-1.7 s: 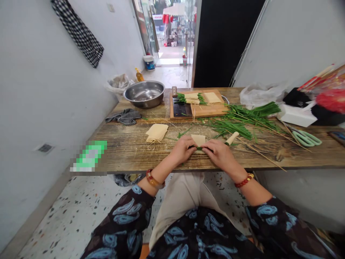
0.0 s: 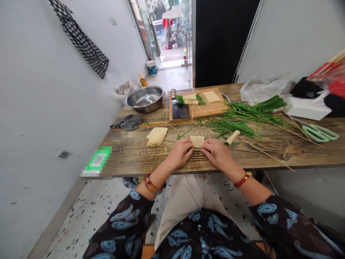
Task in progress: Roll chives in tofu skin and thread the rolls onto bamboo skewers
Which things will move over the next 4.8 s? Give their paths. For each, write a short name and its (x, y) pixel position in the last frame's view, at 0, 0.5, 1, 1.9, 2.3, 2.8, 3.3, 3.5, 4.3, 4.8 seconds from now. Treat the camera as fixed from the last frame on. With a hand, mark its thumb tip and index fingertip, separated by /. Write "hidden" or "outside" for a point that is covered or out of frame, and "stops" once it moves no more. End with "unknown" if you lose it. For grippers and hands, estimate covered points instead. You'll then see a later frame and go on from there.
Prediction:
left hand: (194, 149)/(196, 151) (195, 146)/(194, 150) (193, 148)/(197, 150) (197, 147)/(197, 149) (194, 147)/(194, 146) (194, 147)/(193, 149) (194, 146)/(193, 149) (193, 145)/(193, 146) stops
right hand: (201, 150)/(201, 152) (201, 148)/(201, 151) (202, 146)/(202, 150) (202, 150)/(199, 148) (201, 148)/(200, 149) (201, 146)/(200, 147) (200, 146)/(201, 148) (199, 145)/(202, 147) (200, 145)/(201, 145) (200, 142)/(200, 143)

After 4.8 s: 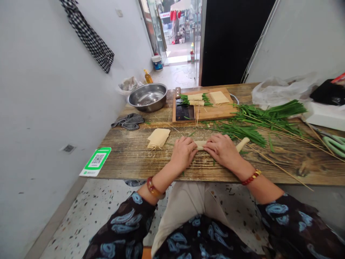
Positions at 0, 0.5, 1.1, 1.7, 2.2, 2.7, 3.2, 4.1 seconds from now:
tofu skin wrapped around chives: (201, 145) (199, 144) (200, 144) (199, 143) (200, 142) (200, 144) (197, 143) (200, 134)
left hand: (198, 150)/(196, 150) (198, 147)/(196, 149) (198, 145)/(196, 147) (199, 143)/(196, 143) (198, 143)/(196, 145) (199, 145)/(198, 147) (199, 133)/(201, 137) (205, 135)/(204, 135)
right hand: (205, 148)/(204, 149) (204, 147)/(203, 148) (204, 144)/(202, 145) (202, 143)/(203, 145) (203, 142)/(199, 141) (203, 144)/(201, 144) (205, 143)/(201, 143) (205, 136)/(204, 133)

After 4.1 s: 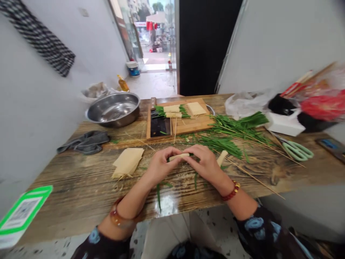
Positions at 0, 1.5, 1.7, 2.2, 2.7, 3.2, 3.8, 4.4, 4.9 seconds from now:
tofu skin wrapped around chives: (180, 156) (193, 149) (196, 151) (194, 148) stops
tofu skin chive roll: (222, 158) (201, 164) (201, 162) (201, 163) stops
bamboo skewer: (253, 178) (209, 170) stops
left hand: (185, 158)/(184, 156) (197, 151)/(196, 149) (199, 153)/(198, 151) (197, 151)/(196, 149) stops
right hand: (185, 158)/(183, 154) (213, 172)/(206, 168) (211, 170)/(204, 166) (212, 172)/(205, 167) stops

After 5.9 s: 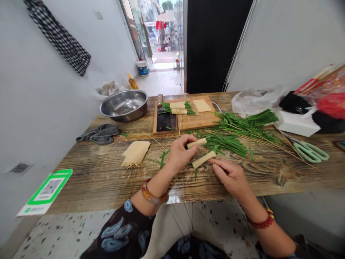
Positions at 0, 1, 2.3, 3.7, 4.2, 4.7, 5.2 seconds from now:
tofu skin wrapped around chives: (197, 143) (204, 151) (201, 154) (200, 150) (203, 151) (201, 154) (205, 151)
bamboo skewer: (211, 163) (227, 182) (230, 187) (222, 189) (225, 175) (235, 181) (230, 174)
left hand: (198, 146)/(197, 144) (207, 154)/(205, 152) (198, 160)/(207, 155) (196, 156)/(198, 153) (203, 157)/(203, 149) (185, 134)/(188, 136) (207, 159)/(205, 153)
right hand: (214, 166)/(207, 161) (215, 164)/(208, 160) (213, 164)/(207, 160) (208, 161)/(205, 161) (216, 160)/(213, 160) (246, 140)/(241, 140) (218, 165)/(216, 165)

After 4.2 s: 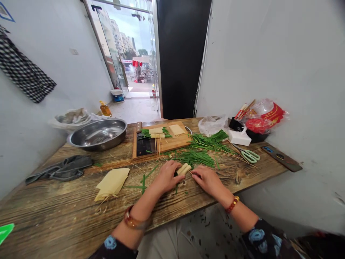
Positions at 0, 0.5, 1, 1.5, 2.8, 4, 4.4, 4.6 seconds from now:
bamboo skewer: (204, 189) (212, 192) (207, 186) (192, 174) (211, 193) stops
flat tofu skin sheet: (114, 181) (114, 181) (114, 181) (114, 181) (114, 181) (124, 176) (166, 199) (164, 199)
left hand: (183, 174)/(182, 167) (166, 155)/(169, 157) (187, 176)/(185, 170) (183, 173)/(185, 172) (171, 164)/(173, 160) (117, 176)/(122, 175) (152, 198)/(158, 194) (150, 209)/(154, 193)
right hand: (194, 175)/(191, 176) (213, 155)/(210, 155) (196, 179)/(195, 180) (194, 175)/(192, 178) (187, 156)/(185, 155) (176, 182)/(171, 180) (185, 191)/(177, 188) (176, 212)/(166, 208)

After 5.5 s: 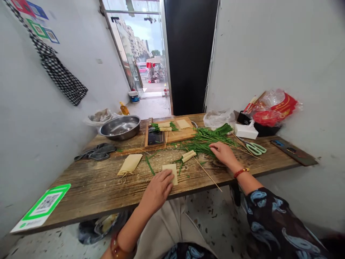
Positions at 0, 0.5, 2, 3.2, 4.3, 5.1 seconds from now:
small bunch of cut chives: (205, 149) (206, 148) (177, 160) (173, 163) (158, 162) (163, 162)
left hand: (172, 184)/(176, 176) (172, 185)/(176, 177) (170, 179)/(172, 166) (167, 168)/(167, 171) (160, 157)/(161, 161) (161, 165)/(162, 171)
right hand: (211, 149)/(208, 147) (209, 146)/(209, 147) (177, 167)/(183, 170) (200, 149)/(197, 150) (200, 151)/(200, 154) (205, 152)/(205, 152)

